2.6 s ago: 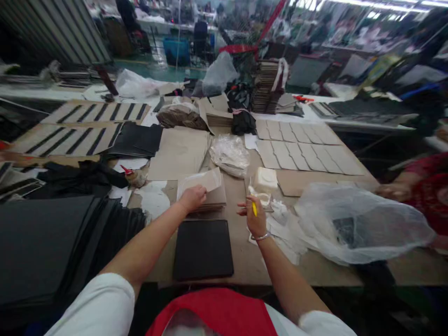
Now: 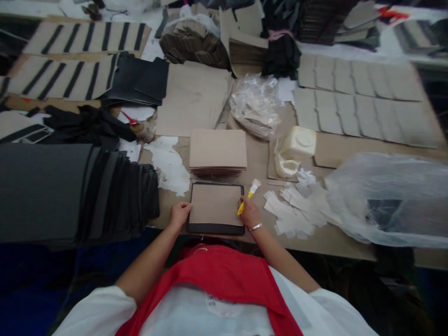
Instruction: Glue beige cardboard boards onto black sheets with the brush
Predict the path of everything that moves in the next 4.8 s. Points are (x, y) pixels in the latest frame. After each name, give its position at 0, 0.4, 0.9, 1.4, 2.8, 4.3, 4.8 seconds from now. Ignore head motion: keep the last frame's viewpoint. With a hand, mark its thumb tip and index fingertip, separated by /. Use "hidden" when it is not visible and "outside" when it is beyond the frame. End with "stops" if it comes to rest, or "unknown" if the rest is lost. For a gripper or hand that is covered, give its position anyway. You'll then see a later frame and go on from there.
yellow-handled glue brush: (247, 199) (247, 197) (245, 196) (245, 197) (266, 200) (258, 203) (247, 187)
white paper strip: hidden hidden hidden hidden hidden (230, 202) (217, 189)
left hand: (193, 204)/(192, 206) (191, 204)/(189, 207) (191, 204)/(189, 208) (191, 204)/(189, 208) (213, 217)/(215, 208) (214, 198)/(214, 201) (198, 189)/(196, 195)
right hand: (240, 202)/(241, 200) (238, 203)/(240, 199) (239, 203)/(239, 200) (238, 204)/(239, 201) (263, 199)/(259, 194) (250, 206)/(251, 201) (237, 190)/(240, 185)

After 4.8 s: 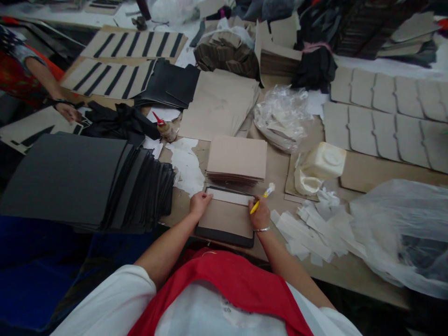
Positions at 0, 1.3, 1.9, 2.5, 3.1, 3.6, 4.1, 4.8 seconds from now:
yellow-handled glue brush: (261, 200) (253, 205) (219, 210) (213, 212) (272, 228) (285, 212) (230, 149) (277, 149)
black sheet: (63, 180) (63, 180) (88, 174) (65, 174) (223, 218) (227, 218) stops
white paper strip: (230, 197) (232, 198) (232, 214) (232, 214) hidden hidden hidden hidden
left hand: (211, 195)/(208, 200) (228, 214)/(224, 196) (34, 179)/(0, 169) outside (197, 225)/(195, 220) (204, 210)/(201, 200) (246, 188)/(244, 170) (243, 177)/(244, 169)
right hand: (251, 201)/(254, 197) (247, 209)/(245, 201) (205, 221)/(204, 208) (199, 223)/(197, 211) (256, 229)/(264, 225) (273, 211)/(279, 203) (225, 144)/(226, 150) (273, 148)/(271, 147)

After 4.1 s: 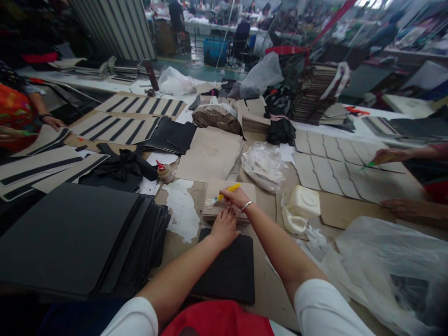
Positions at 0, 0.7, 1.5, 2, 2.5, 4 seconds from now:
yellow-handled glue brush: (224, 194) (264, 195) (300, 238) (279, 242) (269, 273) (255, 257)
beige cardboard board: (230, 198) (230, 198) (231, 198) (230, 220) (229, 269) (222, 257)
left hand: (240, 230)/(237, 212) (237, 219)/(237, 211) (235, 210)/(235, 211) (222, 242)/(215, 230) (198, 273)/(197, 274) (196, 263)/(194, 264)
right hand: (220, 190)/(221, 195) (261, 194)/(259, 192) (294, 237)/(290, 227) (265, 240)/(270, 236) (260, 277)/(261, 272) (249, 261)/(250, 257)

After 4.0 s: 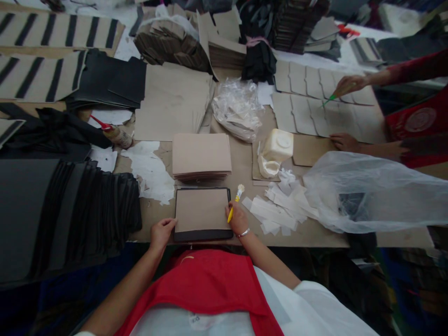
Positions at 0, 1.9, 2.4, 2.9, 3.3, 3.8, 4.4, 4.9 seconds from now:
yellow-handled glue brush: (234, 203) (292, 277) (262, 249) (231, 219) (204, 195) (213, 194) (240, 203) (265, 215)
right hand: (229, 207)/(230, 204) (281, 276)/(281, 271) unknown

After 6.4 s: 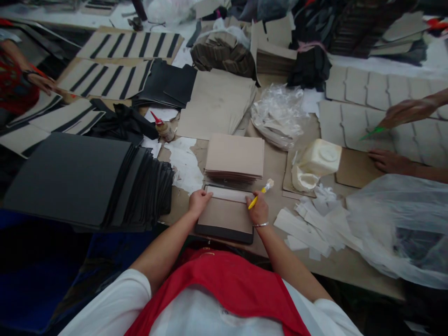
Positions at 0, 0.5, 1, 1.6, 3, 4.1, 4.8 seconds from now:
yellow-handled glue brush: (260, 194) (258, 192) (270, 196) (254, 203) (229, 218) (264, 217) (260, 209)
black sheet: (68, 178) (68, 178) (68, 178) (68, 178) (92, 173) (224, 216) (226, 215)
left hand: (212, 193)/(208, 199) (210, 192)/(206, 198) (209, 191)/(203, 193) (212, 211)/(206, 193) (29, 180)/(16, 177) (198, 217)/(197, 220) (219, 236)/(221, 224)
right hand: (249, 197)/(253, 193) (246, 194)/(252, 191) (254, 197)/(261, 192) (248, 211)/(243, 204) (215, 230)/(214, 221) (251, 220)/(255, 214) (254, 213)/(253, 204)

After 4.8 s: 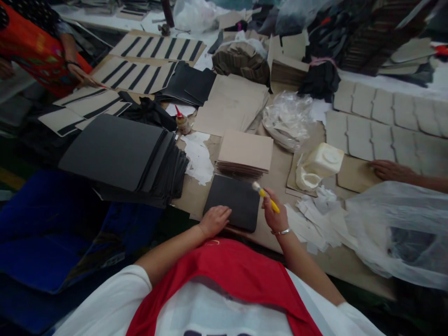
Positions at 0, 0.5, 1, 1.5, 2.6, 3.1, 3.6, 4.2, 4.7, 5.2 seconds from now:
yellow-handled glue brush: (266, 196) (227, 189) (267, 191) (279, 210) (278, 149) (319, 182) (296, 196) (276, 209) (268, 204) (265, 204)
beige cardboard board: (246, 150) (246, 150) (246, 150) (246, 150) (246, 150) (250, 149) (245, 145) (238, 203) (234, 198) (232, 197)
left hand: (226, 219)/(229, 209) (231, 231)/(236, 217) (231, 225)/(237, 217) (237, 219)/(240, 210) (252, 167)/(255, 157) (251, 166)/(250, 160) (238, 156)/(233, 152) (213, 194)/(213, 198) (213, 189)/(212, 193) (214, 189)/(211, 194)
right hand: (261, 198)/(260, 192) (225, 186)/(224, 188) (266, 186)/(264, 189) (276, 205)/(272, 208) (276, 150)/(275, 148) (311, 180)/(312, 171) unknown

